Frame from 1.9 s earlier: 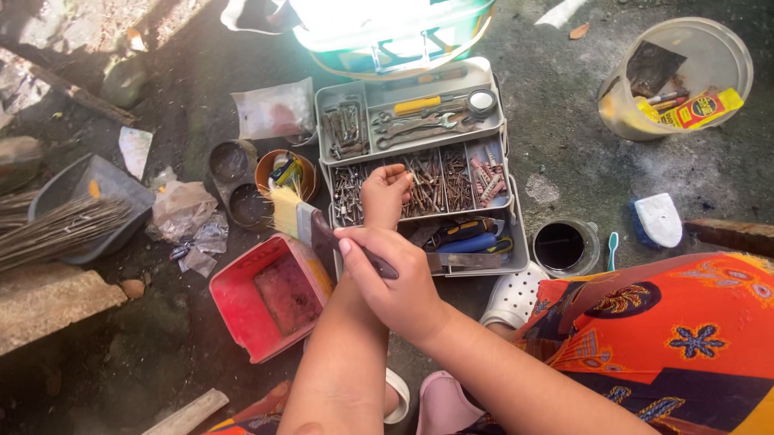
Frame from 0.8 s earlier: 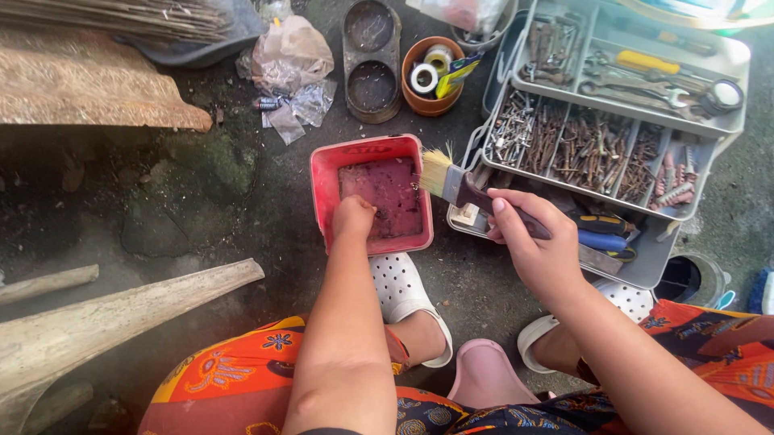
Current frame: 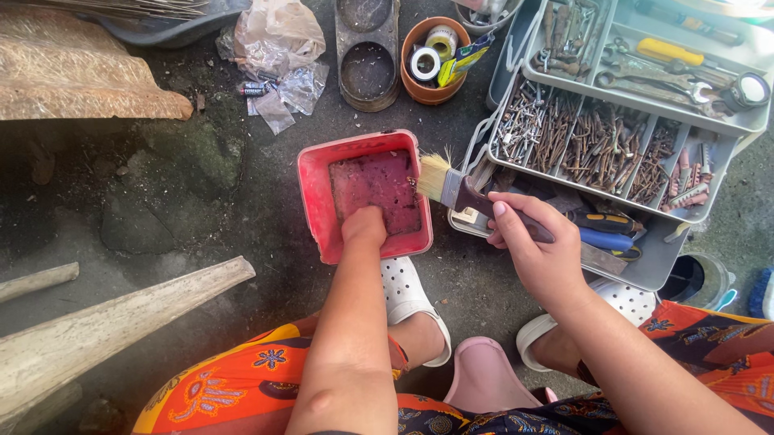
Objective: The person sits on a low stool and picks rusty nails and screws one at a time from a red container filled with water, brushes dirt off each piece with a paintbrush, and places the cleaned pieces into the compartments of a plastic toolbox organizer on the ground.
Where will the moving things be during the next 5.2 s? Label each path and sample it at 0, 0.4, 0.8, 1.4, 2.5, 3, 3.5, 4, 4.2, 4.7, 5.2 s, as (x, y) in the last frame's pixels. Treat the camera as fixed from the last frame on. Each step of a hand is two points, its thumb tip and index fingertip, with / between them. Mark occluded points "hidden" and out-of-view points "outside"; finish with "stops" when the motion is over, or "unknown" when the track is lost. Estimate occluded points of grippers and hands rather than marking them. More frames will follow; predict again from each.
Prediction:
paintbrush with dark handle: (474, 199) (475, 201) (469, 205) (434, 238) (450, 266) (477, 253) (492, 230) (529, 223) (571, 214) (591, 178) (478, 214)
rusty nail: hidden hidden hidden (370, 186) (369, 181) (387, 189) (388, 179) (516, 178) (556, 177) hidden hidden
left hand: (372, 225)/(376, 221) (371, 225)/(374, 223) (379, 210)/(376, 207) (371, 190)/(367, 178) (372, 180)/(372, 171) (396, 197)/(395, 183) (384, 179)/(385, 173) (460, 158)/(461, 159) (560, 181)/(550, 175) (535, 148)/(522, 145) (346, 201)/(347, 198)
right hand: (499, 210)/(490, 200) (499, 211)/(490, 198) (488, 216)/(481, 204) (452, 249)/(448, 233) (478, 275)/(470, 256) (501, 266)/(490, 246) (525, 244)/(506, 226) (552, 246)/(541, 223) (595, 237)/(581, 210) (611, 207)/(600, 180) (499, 232)/(489, 213)

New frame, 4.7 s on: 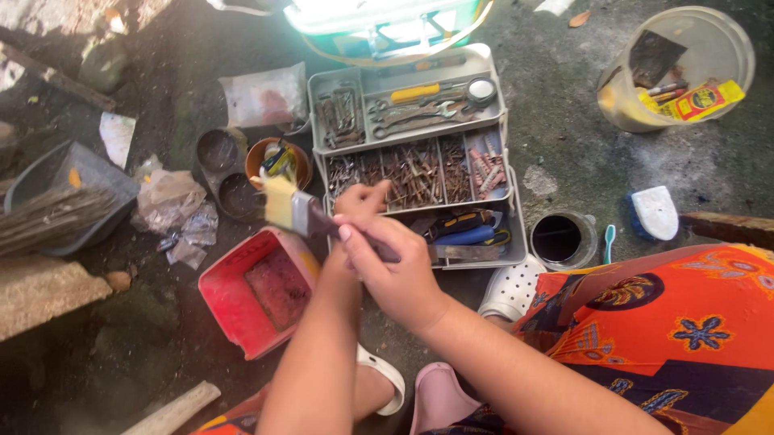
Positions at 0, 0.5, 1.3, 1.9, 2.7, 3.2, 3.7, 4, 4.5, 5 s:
paintbrush with dark handle: (324, 224) (312, 270) (325, 267) (300, 292) (321, 328) (322, 336) (349, 284) (351, 258) (370, 223) (331, 273)
rusty nail: hidden hidden hidden (300, 261) (294, 264) (279, 265) (333, 239) (436, 184) hidden hidden
left hand: (384, 189)/(380, 189) (285, 287)/(287, 284) (319, 295)/(319, 291) (309, 262)/(307, 254) (302, 269)/(306, 258) (278, 271)/(283, 260) (328, 237)/(331, 230) (438, 186)/(436, 182) (400, 159)/(402, 161) (251, 253)/(265, 266)
right hand: (347, 237)/(339, 220) (328, 277)/(324, 265) (338, 272)/(336, 261) (321, 304)/(314, 290) (349, 337)/(339, 322) (349, 333)/(341, 320) (368, 293)/(361, 277) (382, 280)/(372, 260) (395, 237)/(386, 219) (349, 280)/(342, 265)

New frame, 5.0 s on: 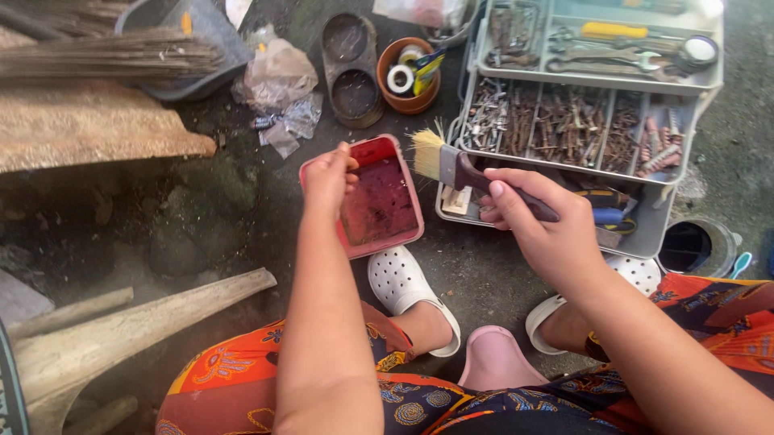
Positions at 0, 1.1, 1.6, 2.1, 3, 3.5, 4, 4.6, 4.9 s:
paintbrush with dark handle: (476, 178) (468, 182) (466, 186) (465, 187) (423, 252) (466, 217) (541, 147) (556, 121) (504, 143)
rusty nail: hidden hidden hidden (397, 194) (363, 170) (386, 154) (543, 125) hidden hidden
left hand: (344, 146)/(352, 164) (409, 203)/(410, 189) (401, 196)/(410, 190) (395, 199)/(392, 193) (359, 167)/(367, 169) (386, 152)/(394, 157) (544, 129)/(540, 123) (523, 113)/(514, 117) (343, 157)/(350, 173)
right hand: (498, 190)/(489, 173) (488, 194)/(483, 181) (487, 196)/(482, 183) (483, 199)/(477, 186) (442, 251)/(435, 237) (476, 224)/(473, 213) (551, 169)/(546, 148) (565, 150)/(564, 127) (519, 174)/(515, 152)

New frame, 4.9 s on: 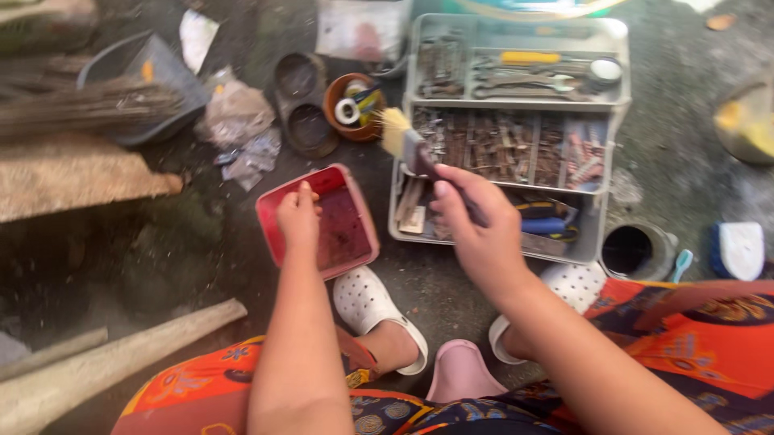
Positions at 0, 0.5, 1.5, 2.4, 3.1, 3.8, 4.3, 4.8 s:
paintbrush with dark handle: (426, 164) (397, 191) (405, 206) (345, 287) (372, 260) (425, 192) (421, 184) (413, 188)
small rusty metal piece: hidden hidden (347, 191) (298, 207) (327, 205) (392, 131) (437, 79) hidden
left hand: (305, 184)/(314, 199) (357, 225)/(354, 223) (353, 197)/(346, 184) (290, 211)/(305, 215) (325, 212)/(330, 199) (384, 157)/(386, 145) (438, 80)/(434, 78) (303, 196)/(313, 210)
right hand: (441, 192)/(438, 171) (413, 211)/(411, 194) (419, 218)/(417, 204) (373, 308)/(366, 293) (396, 282)/(387, 264) (453, 207)/(442, 192) stops

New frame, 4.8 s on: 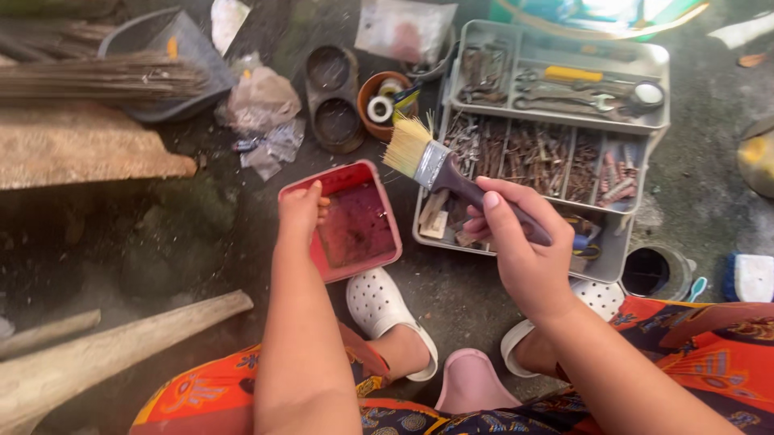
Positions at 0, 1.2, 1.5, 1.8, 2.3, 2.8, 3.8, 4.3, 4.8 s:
paintbrush with dark handle: (457, 180) (408, 232) (394, 260) (385, 266) (384, 243) (396, 250) (385, 248) (385, 244) (415, 235)
thin rusty metal piece: hidden (356, 206) (343, 203) (334, 197) (329, 199) (341, 204) (339, 203) (336, 205) (362, 197)
left hand: (321, 183)/(329, 198) (355, 212)/(355, 207) (339, 208)/(342, 201) (329, 204)/(336, 194) (324, 202)/(331, 192) (340, 208)/(347, 197) (346, 211)/(343, 189) (343, 211)/(340, 199) (363, 203)/(361, 193)
right hand: (493, 202)/(483, 183) (419, 240)/(416, 227) (400, 265)/(397, 252) (397, 270)/(393, 257) (406, 257)/(399, 238) (409, 257)/(407, 241) (406, 260)/(399, 242) (406, 263)/(399, 243) (427, 243)/(421, 230)

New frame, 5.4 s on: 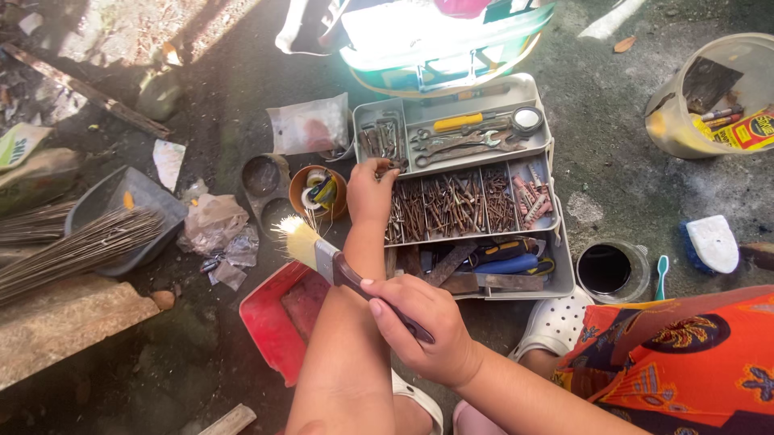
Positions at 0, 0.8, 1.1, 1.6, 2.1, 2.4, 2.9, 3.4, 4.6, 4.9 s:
paintbrush with dark handle: (348, 274) (346, 288) (374, 289) (381, 283) (375, 298) (374, 296) (373, 296) (347, 346) (368, 324) (386, 297)
small rusty screw: hidden hidden hidden hidden hidden hidden hidden (341, 295) (453, 234) (497, 216)
left hand: (399, 172)/(388, 162) (305, 299)/(304, 298) (339, 303)/(337, 298) (283, 272)/(293, 283) (351, 322)/(357, 320) (358, 320)/(363, 320) (353, 310)/(348, 306) (344, 295)/(349, 283) (450, 237)/(450, 229) (495, 219)/(490, 210)
right hand: (377, 305)/(367, 283) (373, 305)/(367, 284) (396, 307)/(390, 284) (403, 302)/(398, 281) (396, 316)/(392, 292) (395, 314)/(391, 292) (396, 314)/(391, 293) (369, 362)/(356, 343) (393, 362)/(382, 334) (408, 341)/(400, 313)

